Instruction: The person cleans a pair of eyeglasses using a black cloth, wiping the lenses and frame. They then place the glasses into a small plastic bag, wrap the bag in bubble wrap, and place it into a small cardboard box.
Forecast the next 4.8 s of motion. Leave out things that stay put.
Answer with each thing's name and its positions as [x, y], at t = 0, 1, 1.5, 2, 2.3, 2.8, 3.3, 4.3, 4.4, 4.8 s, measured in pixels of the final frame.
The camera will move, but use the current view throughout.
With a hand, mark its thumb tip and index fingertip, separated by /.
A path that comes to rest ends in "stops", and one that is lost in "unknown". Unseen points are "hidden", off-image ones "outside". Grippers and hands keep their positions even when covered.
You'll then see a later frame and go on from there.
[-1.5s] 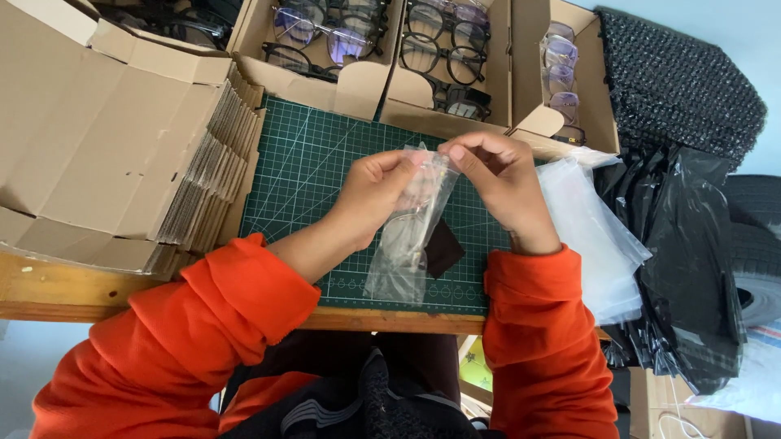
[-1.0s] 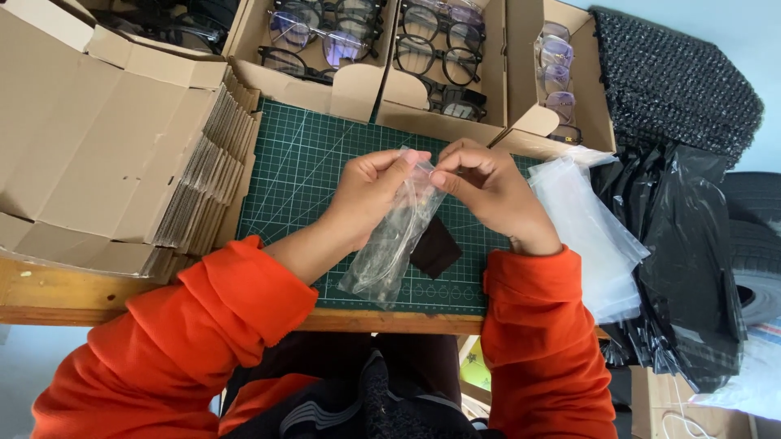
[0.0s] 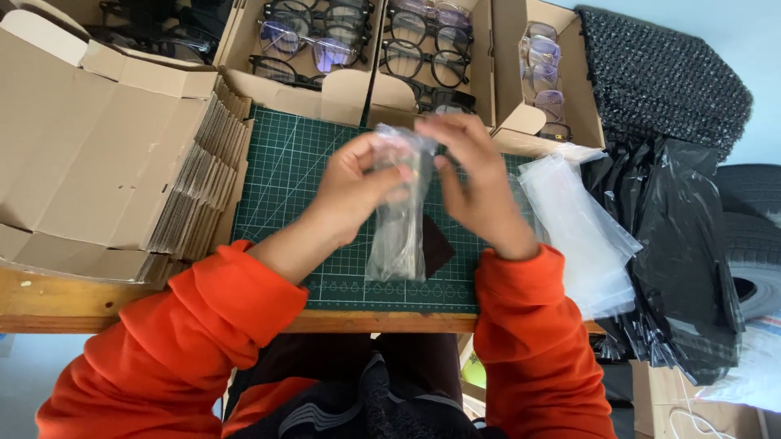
clear plastic bag with eyeglasses: [399, 210] [523, 171] [602, 245] [625, 247] [627, 245] [632, 246] [632, 251] [428, 201] [428, 201] [415, 235]
black cleaning cloth: [434, 246] [434, 256] [478, 190] stops
black bubble wrap sheet: hidden hidden hidden hidden [693, 82] [705, 81] [730, 73] [438, 175] [433, 169] [427, 162]
left hand: [411, 169]/[405, 141] [441, 271]/[449, 245] [577, 168]/[571, 145] [616, 99]/[622, 73] [637, 63]/[634, 53] [619, 75]/[630, 73] [706, 10]/[688, 16] [386, 212]/[354, 189] [382, 221]/[346, 174] [400, 284]/[414, 238]
right hand: [437, 156]/[412, 132] [533, 220]/[538, 190] [617, 285]/[602, 249] [639, 283]/[601, 272] [639, 281]/[606, 257] [646, 283]/[631, 246] [641, 289]/[620, 257] [461, 196]/[444, 193] [464, 196]/[447, 195] [442, 217]/[437, 232]

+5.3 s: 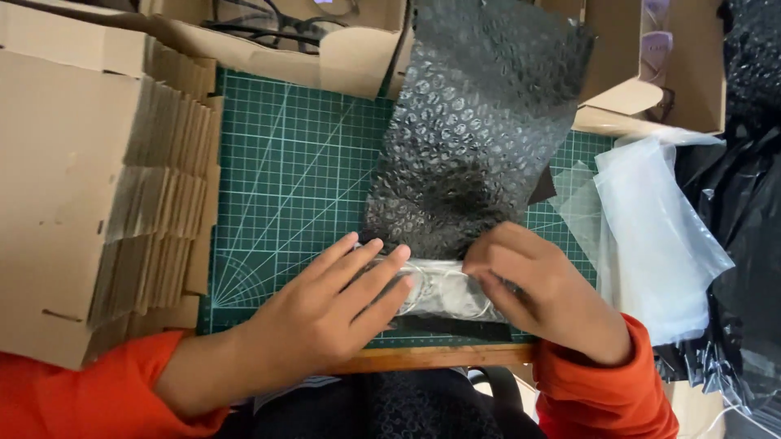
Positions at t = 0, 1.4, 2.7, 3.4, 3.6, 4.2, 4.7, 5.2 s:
black bubble wrap sheet: [470, 159] [425, 192] [417, 210] [419, 238] [423, 239] [416, 239] [402, 289] [404, 292]
left hand: [399, 303]/[408, 287] [392, 313]/[408, 282] [402, 337]/[413, 294] [385, 293]/[400, 254] [387, 281]/[394, 254] [406, 309]/[407, 247] [401, 323]/[398, 255] [382, 293]/[385, 257]
right hand: [477, 269]/[469, 275] [481, 273]/[508, 254] [472, 284]/[497, 258] [468, 278]/[466, 238] [464, 261]/[480, 225] [438, 290]/[432, 265] [454, 306]/[451, 271] [425, 307]/[426, 264]

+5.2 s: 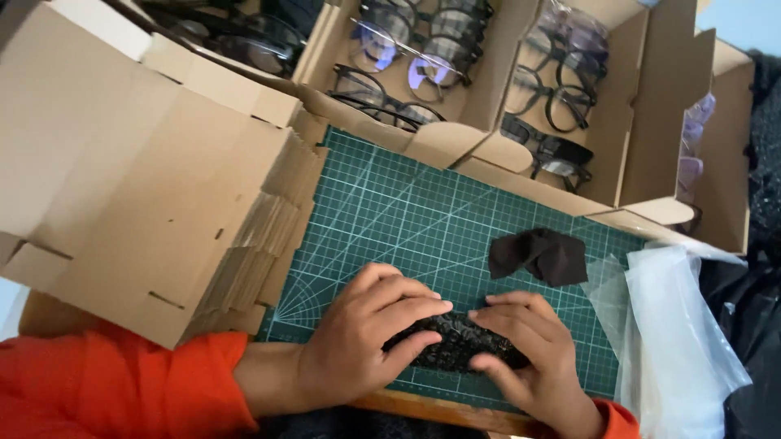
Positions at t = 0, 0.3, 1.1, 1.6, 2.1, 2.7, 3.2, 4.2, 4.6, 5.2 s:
black bubble wrap sheet: [454, 341] [448, 339] [458, 353] [471, 333] [468, 361] [468, 345] [471, 347] [616, 267] stops
small folding cardboard box: [134, 183] [134, 183] [134, 183] [134, 183] [134, 183] [134, 183] [35, 120] [475, 280] [461, 262] [458, 266]
left hand: [442, 338]/[450, 307] [435, 334]/[446, 309] [437, 333]/[447, 318] [438, 297]/[447, 285] [439, 317]/[446, 299] [226, 229]/[217, 179] [120, 261]/[48, 218] [391, 301]/[415, 246] [379, 248]/[388, 213] [365, 256]/[381, 209]
right hand: [471, 358]/[474, 320] [452, 361]/[466, 317] [461, 358]/[471, 320] [480, 340]/[484, 303] [482, 333]/[488, 303] [484, 337]/[488, 305] [483, 340]/[489, 305] [589, 328]/[570, 311] [542, 343]/[540, 317] [539, 334]/[541, 310]

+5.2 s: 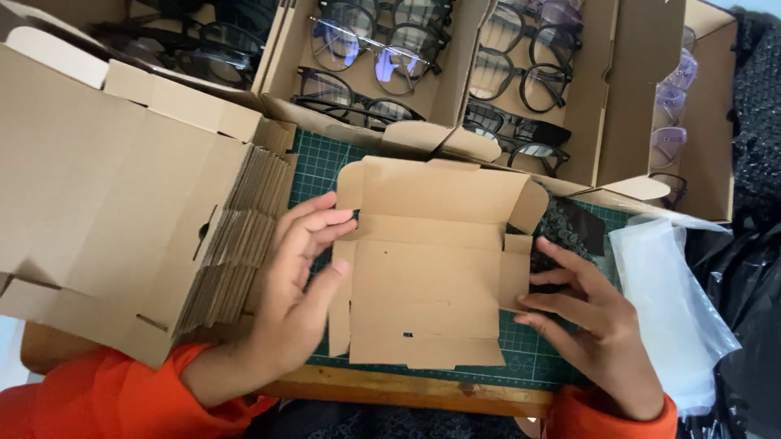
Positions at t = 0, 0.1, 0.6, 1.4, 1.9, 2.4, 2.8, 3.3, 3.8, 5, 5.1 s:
black bubble wrap sheet: [559, 232] [559, 232] [559, 232] [559, 232] [559, 232] [559, 232] [559, 232] [559, 232] [559, 232] [558, 279] [596, 280]
small folding cardboard box: [430, 268] [430, 267] [436, 279] [440, 278] [442, 277] [446, 277] [442, 279] [443, 280] [445, 260] [431, 268] [436, 272]
left hand: [339, 266]/[350, 218] [357, 298]/[360, 217] [324, 342]/[395, 296] [349, 340]/[339, 352] [351, 329]/[343, 342] [364, 334]/[366, 344] [371, 320]/[382, 293] [388, 391]/[405, 286] [384, 320]/[415, 282] [367, 309]/[396, 319] [364, 313]/[398, 323]
right hand: [523, 322]/[523, 298] [522, 324]/[522, 299] [517, 327]/[521, 305] [508, 321]/[505, 307] [517, 321]/[509, 307] [490, 333]/[508, 308] [498, 331]/[514, 314] [488, 323]/[512, 314] [489, 339]/[515, 293] [542, 293]/[597, 252] [570, 292]/[635, 270]

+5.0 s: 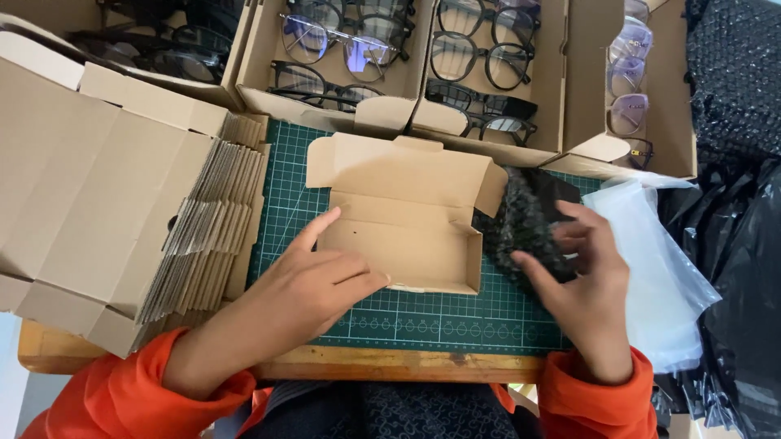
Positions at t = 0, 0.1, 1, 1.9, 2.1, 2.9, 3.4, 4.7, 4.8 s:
black bubble wrap sheet: [528, 229] [561, 222] [406, 264] [422, 272] [426, 272] [428, 275] [429, 266] [424, 249] [422, 249]
small folding cardboard box: [405, 226] [411, 230] [433, 243] [435, 244] [436, 244] [437, 248] [445, 253] [428, 249] [427, 248]
left hand: [351, 275]/[379, 283] [349, 282]/[382, 286] [393, 297]/[405, 293] [393, 315]/[385, 237] [389, 316]/[389, 241] [388, 312]/[385, 243] [388, 298]/[385, 234] [384, 281]/[367, 228] [385, 281]/[366, 230]
right hand: [522, 254]/[568, 208] [546, 247]/[603, 218] [449, 278]/[430, 252] [479, 271]/[488, 257] [479, 272]/[500, 257] [483, 272]/[522, 252] [481, 268]/[549, 221] [487, 274]/[530, 225] [487, 275]/[529, 227]

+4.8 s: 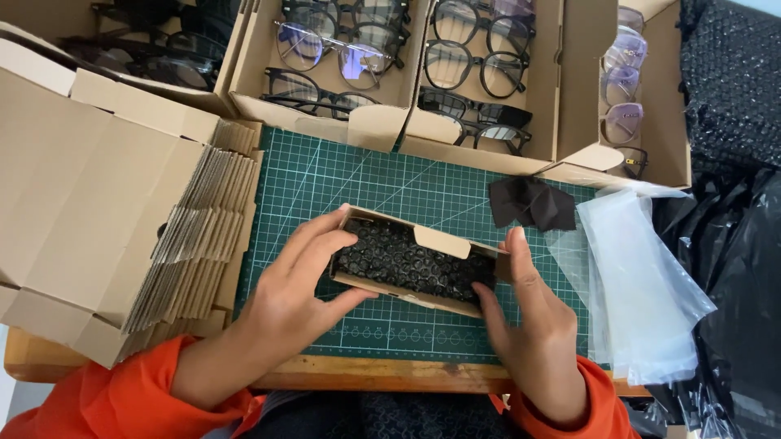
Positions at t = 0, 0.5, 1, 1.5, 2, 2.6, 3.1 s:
black bubble wrap sheet: [412, 261] [378, 265] hidden hidden hidden hidden hidden
small folding cardboard box: [417, 260] [412, 257] [417, 276] [420, 282] [424, 300] [460, 378] outside
left hand: [375, 292]/[356, 241] [374, 287]/[345, 212] [381, 305]/[379, 265] [390, 318]/[391, 274] [383, 310]/[412, 283] [403, 399]/[420, 386] [627, 393]/[667, 379]
right hand: [479, 286]/[519, 239] [505, 288]/[488, 263] [436, 319]/[442, 290] [426, 327]/[430, 311] [453, 326]/[458, 303] [467, 433]/[473, 355] outside

